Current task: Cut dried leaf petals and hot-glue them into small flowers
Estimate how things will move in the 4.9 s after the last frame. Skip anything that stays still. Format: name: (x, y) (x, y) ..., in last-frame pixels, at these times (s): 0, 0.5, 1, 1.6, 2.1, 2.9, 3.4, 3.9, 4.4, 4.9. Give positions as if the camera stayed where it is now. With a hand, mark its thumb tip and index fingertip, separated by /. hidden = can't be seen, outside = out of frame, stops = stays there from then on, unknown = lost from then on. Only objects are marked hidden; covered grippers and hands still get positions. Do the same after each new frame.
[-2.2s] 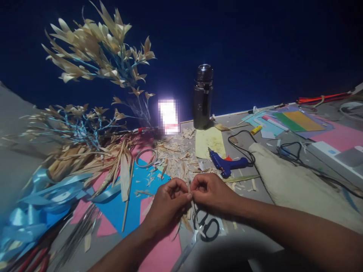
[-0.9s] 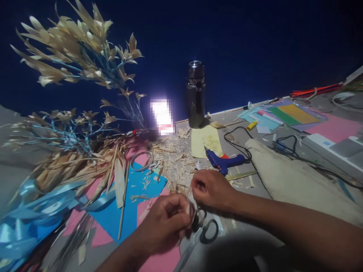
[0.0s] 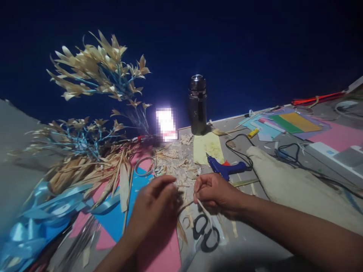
black-handled scissors: (199, 243) (199, 243) (199, 243) (199, 243) (199, 243) (199, 243) (199, 248) (191, 190) (194, 184) (189, 218)
thin dried leaf strip: (201, 207) (199, 207) (196, 204) (189, 199) (184, 194) (160, 180) (157, 180) (153, 172) (162, 177) (170, 193)
left hand: (177, 184)/(176, 179) (195, 189)/(192, 198) (190, 188)/(190, 195) (183, 187)/(182, 188) (178, 179)/(176, 185) (151, 165)/(145, 174) (142, 168)/(142, 168) (150, 173)/(147, 179) (161, 173)/(153, 181) (169, 176)/(168, 182)
right hand: (198, 199)/(196, 192) (192, 207)/(190, 211) (190, 210)/(201, 204) (193, 216)/(195, 216) (190, 212)/(201, 212) (195, 222)/(200, 215) (211, 247)/(210, 240) (189, 207)/(191, 202) (187, 199)/(198, 198) (192, 244)/(199, 240)

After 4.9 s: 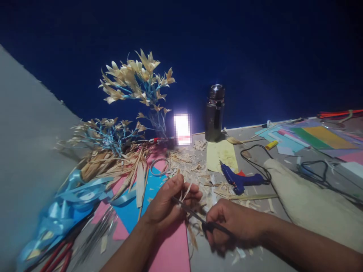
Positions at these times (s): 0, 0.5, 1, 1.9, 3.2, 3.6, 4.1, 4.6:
black-handled scissors: (203, 222) (202, 232) (204, 227) (204, 219) (209, 193) (207, 200) (205, 212) (211, 212)
thin dried leaf strip: (185, 193) (184, 206) (180, 195) (178, 191) (183, 205) (186, 196) (181, 184) (200, 193)
left hand: (186, 178)/(184, 183) (191, 190)/(184, 200) (182, 178)/(176, 182) (178, 175)/(173, 178) (191, 185)/(187, 186) (191, 184)/(185, 180) (188, 179)/(181, 180) (203, 189)/(196, 189)
right hand: (206, 248)/(213, 246) (211, 258)/(214, 257) (207, 258)/(213, 248) (206, 249)/(213, 241) (203, 206)/(213, 210) (218, 213)/(216, 204) (220, 216)/(218, 215) (200, 208)/(200, 204)

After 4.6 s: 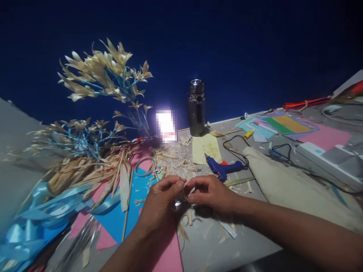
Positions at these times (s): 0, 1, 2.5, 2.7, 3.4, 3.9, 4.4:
thin dried leaf strip: (184, 186) (194, 198) (189, 190) (191, 189) (192, 190) (191, 191) (193, 188)
left hand: (187, 181)/(181, 183) (194, 194)/(188, 199) (190, 184)/(182, 184) (192, 188)/(189, 195) (198, 190)/(188, 188) (197, 190)/(190, 186) (191, 188)/(189, 189)
right hand: (185, 200)/(186, 197) (193, 217)/(196, 214) (193, 192)/(191, 197) (195, 189)/(192, 193) (193, 195)/(191, 194) (191, 192)/(193, 193) (191, 193)/(197, 184)

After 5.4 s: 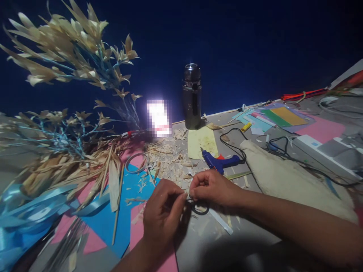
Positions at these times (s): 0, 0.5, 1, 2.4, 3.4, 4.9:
thin dried leaf strip: (188, 195) (188, 193) (187, 195) (192, 203) (184, 193) (189, 192)
right hand: (191, 197)/(192, 195) (192, 198)/(191, 200) (190, 196)/(191, 193) (185, 194)/(186, 201) (185, 197)/(189, 198) (187, 193)/(187, 189)

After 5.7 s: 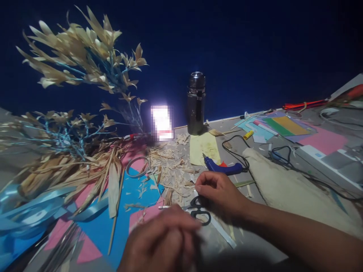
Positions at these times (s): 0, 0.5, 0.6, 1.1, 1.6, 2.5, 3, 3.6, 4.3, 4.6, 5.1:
thin dried leaf strip: (194, 187) (190, 199) (187, 202) (189, 198) (190, 200) (188, 199) (189, 202) (189, 201) (188, 204) (188, 209) (189, 208)
left hand: (173, 218)/(179, 224) (190, 205)/(185, 197) (191, 199)/(184, 190) (185, 192)/(188, 184) (186, 194)/(189, 192) (190, 196)/(192, 199) (187, 195)/(183, 201) (184, 195)/(189, 185) (187, 195)/(182, 202) (189, 197)/(184, 205) (191, 196)/(186, 209)
right hand: (193, 190)/(198, 192) (192, 197)/(197, 199) (191, 199)/(196, 201) (190, 199)/(194, 201) (194, 203)/(196, 206) (192, 199)/(198, 203) (193, 203)/(196, 204) (192, 202)/(195, 205) (192, 196)/(191, 208) (187, 213)/(192, 211) (187, 213)/(193, 213)

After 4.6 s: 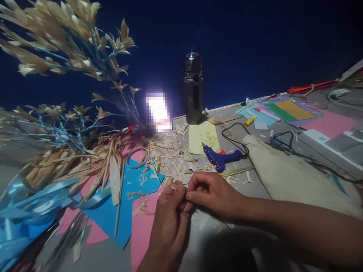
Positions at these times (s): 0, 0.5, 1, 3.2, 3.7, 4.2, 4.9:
thin dried leaf strip: (185, 195) (186, 194) (191, 194) hidden (148, 159) (152, 155) (158, 160)
left hand: (185, 184)/(181, 191) (188, 182)/(183, 195) (190, 194)/(190, 206) unknown
right hand: (184, 198)/(190, 197) (184, 199)/(191, 198) (192, 186)/(200, 197) (188, 174)/(194, 176) (219, 137)/(225, 147) (271, 132)/(264, 149) (236, 141)/(239, 151)

